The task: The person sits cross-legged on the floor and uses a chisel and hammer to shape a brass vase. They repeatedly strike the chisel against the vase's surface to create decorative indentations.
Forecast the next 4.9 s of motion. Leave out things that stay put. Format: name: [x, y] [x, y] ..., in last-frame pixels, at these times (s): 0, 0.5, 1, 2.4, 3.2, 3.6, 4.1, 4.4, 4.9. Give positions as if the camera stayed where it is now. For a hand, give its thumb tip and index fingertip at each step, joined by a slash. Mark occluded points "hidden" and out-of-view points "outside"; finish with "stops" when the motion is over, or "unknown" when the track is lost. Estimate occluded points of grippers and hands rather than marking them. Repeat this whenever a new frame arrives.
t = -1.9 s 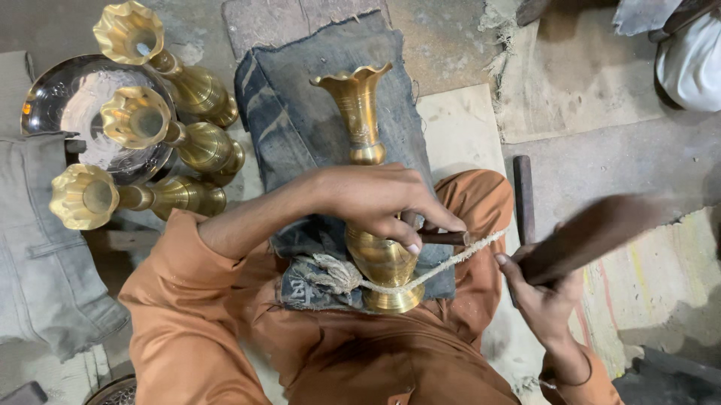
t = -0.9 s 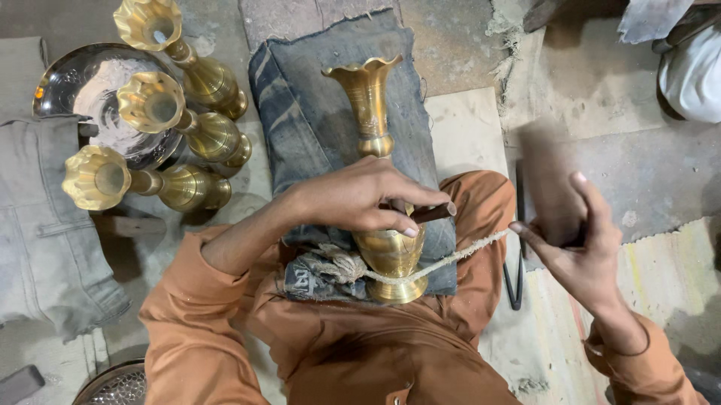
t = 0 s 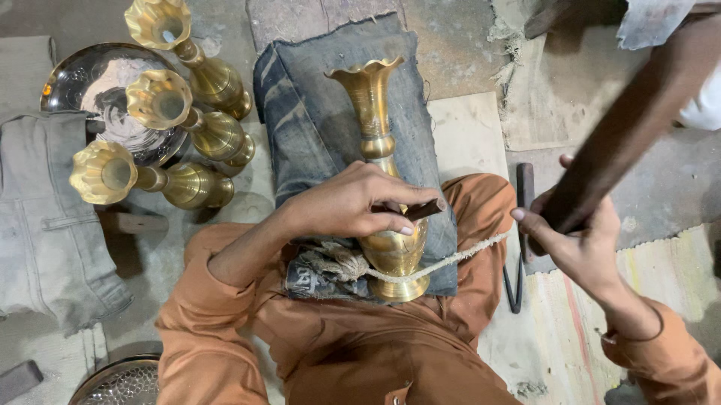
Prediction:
long dark wooden mallet: [622, 133] [500, 192] [557, 152] [474, 159] [481, 125] [422, 147] [423, 161] [465, 154] [509, 96]
small dark metal chisel: [421, 210] [409, 208] [400, 211] [371, 218] [290, 163] [309, 156] [322, 169] [372, 185] [377, 182]
left hand: [409, 229]/[435, 191] [400, 228]/[417, 191] [394, 230]/[409, 198] [380, 234]/[383, 214] [308, 168]/[291, 139] [316, 149]/[304, 136] [336, 176]/[324, 150] [383, 205]/[379, 161] [389, 201]/[380, 152]
right hand: [533, 211]/[578, 155] [544, 207]/[542, 167] [545, 203]/[585, 136] [526, 205]/[518, 129] [483, 206]/[489, 176] [400, 221]/[400, 183] [427, 231]/[427, 200] [483, 210]/[493, 169] [546, 151]/[566, 83]

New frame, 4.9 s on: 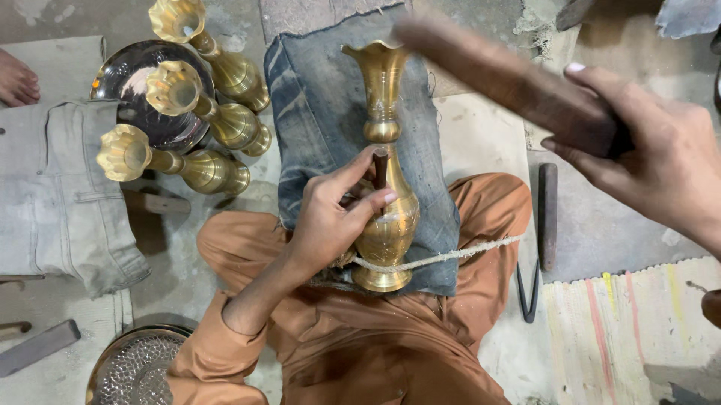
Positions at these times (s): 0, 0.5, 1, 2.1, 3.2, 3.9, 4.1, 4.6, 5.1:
long dark wooden mallet: [518, 88] [505, 79] [538, 79] [552, 213] [552, 265] [523, 271] [639, 306] [623, 237] [529, 156]
small dark metal chisel: [380, 173] [392, 178] [393, 175] [435, 216] [440, 226] [438, 245] [435, 244] [429, 225] [409, 193]
left hand: [390, 193]/[383, 144] [394, 198]/[394, 161] [401, 195]/[390, 151] [417, 236]/[452, 204] [424, 244]/[474, 221] [409, 242]/[443, 249] [411, 239]/[459, 252] [410, 238]/[452, 217] [402, 214]/[419, 181]
right hand: [558, 147]/[578, 72] [540, 159]/[550, 87] [576, 142]/[594, 65] [529, 229]/[585, 198] [531, 257]/[575, 244] [521, 258]/[563, 253] [531, 245]/[591, 244] [535, 227]/[592, 202] [542, 198]/[549, 133]

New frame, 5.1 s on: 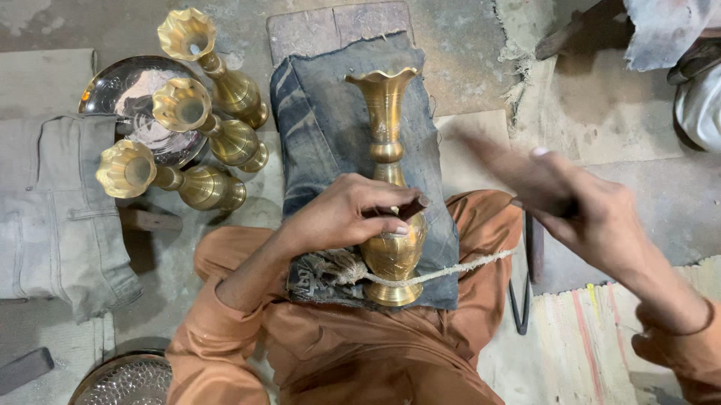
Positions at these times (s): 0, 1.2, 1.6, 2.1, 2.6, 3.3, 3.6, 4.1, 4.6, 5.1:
long dark wooden mallet: [520, 174] [429, 108] [487, 128] [474, 96] [467, 129] [460, 68] [424, 79] [368, 150] [352, 201] [422, 215]
small dark metal chisel: [410, 209] [343, 210] [373, 197] [375, 197] [378, 200] [378, 201] [376, 205] [363, 227] [353, 242] hidden
left hand: [403, 230]/[419, 198] [365, 216]/[350, 191] [389, 209]/[372, 170] [391, 212]/[376, 173] [395, 211]/[375, 174] [393, 214]/[378, 179] [390, 215]/[370, 181] [383, 226]/[377, 224] [377, 235]/[358, 228] [372, 241]/[358, 238]
right hand: [533, 214]/[539, 154] [523, 132]/[472, 60] [565, 152]/[534, 82] [548, 137]/[531, 61] [544, 145]/[499, 87] [534, 136]/[497, 73] [501, 130]/[480, 50] [486, 145]/[422, 98] [498, 143]/[398, 141] [501, 166]/[415, 160]

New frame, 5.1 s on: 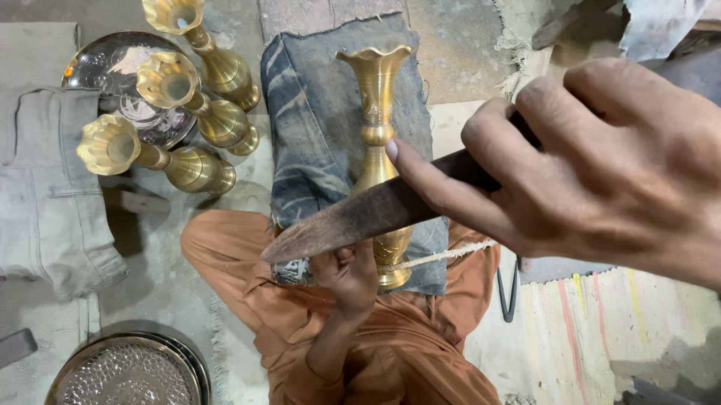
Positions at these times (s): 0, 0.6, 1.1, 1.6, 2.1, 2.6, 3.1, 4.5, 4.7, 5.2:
long dark wooden mallet: [411, 197] [393, 230] [383, 216] [429, 149] [447, 134] [482, 141] [569, 160] [499, 153] [501, 66] [468, 129]
small dark metal chisel: hidden hidden hidden [350, 213] [357, 191] [388, 183] [412, 200] [356, 191] [357, 191] [376, 189]
left hand: [363, 227]/[349, 224] [356, 244]/[342, 238] [358, 238]/[345, 232] [368, 208]/[358, 202] [377, 202]/[361, 196] [396, 200]/[387, 185] [403, 225]/[410, 200] [377, 198]/[359, 169] [378, 197]/[359, 172] [390, 201]/[378, 169]
right hand: [492, 148]/[406, 139] [459, 164]/[381, 155] [474, 152]/[395, 140] [512, 103]/[427, 83] [533, 130]/[481, 87] [521, 179]/[531, 121] [501, 208]/[529, 197] [574, 151]/[537, 121] [550, 128]/[552, 69] [534, 169]/[522, 106]

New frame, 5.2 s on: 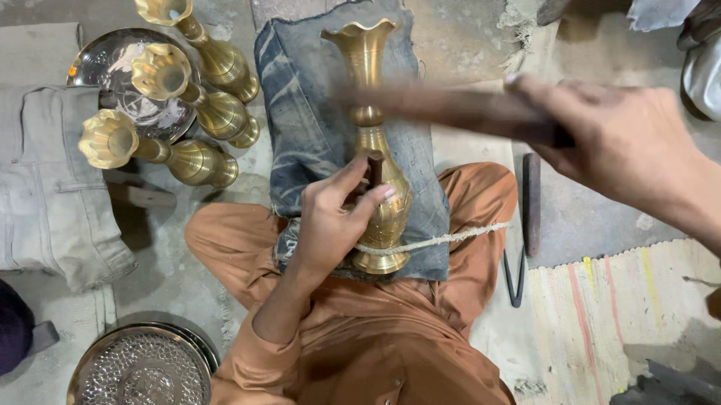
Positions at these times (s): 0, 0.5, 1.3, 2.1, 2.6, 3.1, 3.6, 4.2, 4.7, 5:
long dark wooden mallet: [467, 110] [497, 161] [556, 129] [498, 184] [567, 150] [568, 74] [517, 40] [419, 121] [414, 128] [381, 129]
small dark metal chisel: [375, 174] [399, 179] [404, 188] [399, 195] [385, 168] [394, 171] [376, 175] [349, 189] stops
left hand: [390, 187]/[376, 154] [403, 198]/[404, 159] [404, 205]/[412, 166] [405, 211]/[417, 170] [391, 189]/[398, 137] [397, 192]/[407, 148] [387, 191]/[378, 153] [368, 191]/[339, 163] [372, 196]/[351, 173] [371, 198]/[353, 175]
right hand: [537, 149]/[523, 83] [530, 186]/[548, 138] [522, 183]/[551, 157] [537, 194]/[547, 160] [570, 177]/[605, 128] [563, 153]/[611, 82] [519, 130]/[541, 37] [490, 95]/[406, 70] [469, 103]/[391, 84] [475, 126]/[413, 56]

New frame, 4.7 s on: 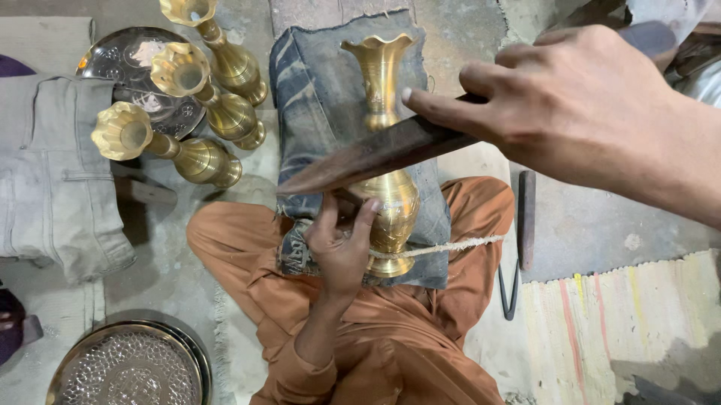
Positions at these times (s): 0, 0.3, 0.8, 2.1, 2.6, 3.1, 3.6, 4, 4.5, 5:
long dark wooden mallet: [422, 137] [391, 136] [344, 172] [554, 182] [567, 254] [528, 250] [569, 232] [520, 250] [505, 212] [477, 180]
small dark metal chisel: [350, 199] [355, 197] [350, 212] [376, 199] [432, 225] [427, 231] [423, 220] [427, 234] [397, 215] hidden
left hand: [375, 202]/[355, 178] [375, 203]/[358, 181] [373, 211]/[358, 205] [391, 221]/[390, 171] [407, 229]/[456, 214] [405, 240]/[452, 226] [410, 231]/[434, 211] [388, 234]/[444, 220] [398, 224]/[415, 196] [388, 220]/[385, 200]
right hand: [476, 116]/[404, 93] [481, 139]/[427, 68] [465, 145]/[380, 99] [514, 250]/[534, 236] [533, 273]/[559, 257] [545, 257]/[581, 241] [556, 243]/[589, 212] [555, 253]/[575, 234] [573, 213]/[575, 182] [566, 174]/[540, 138]

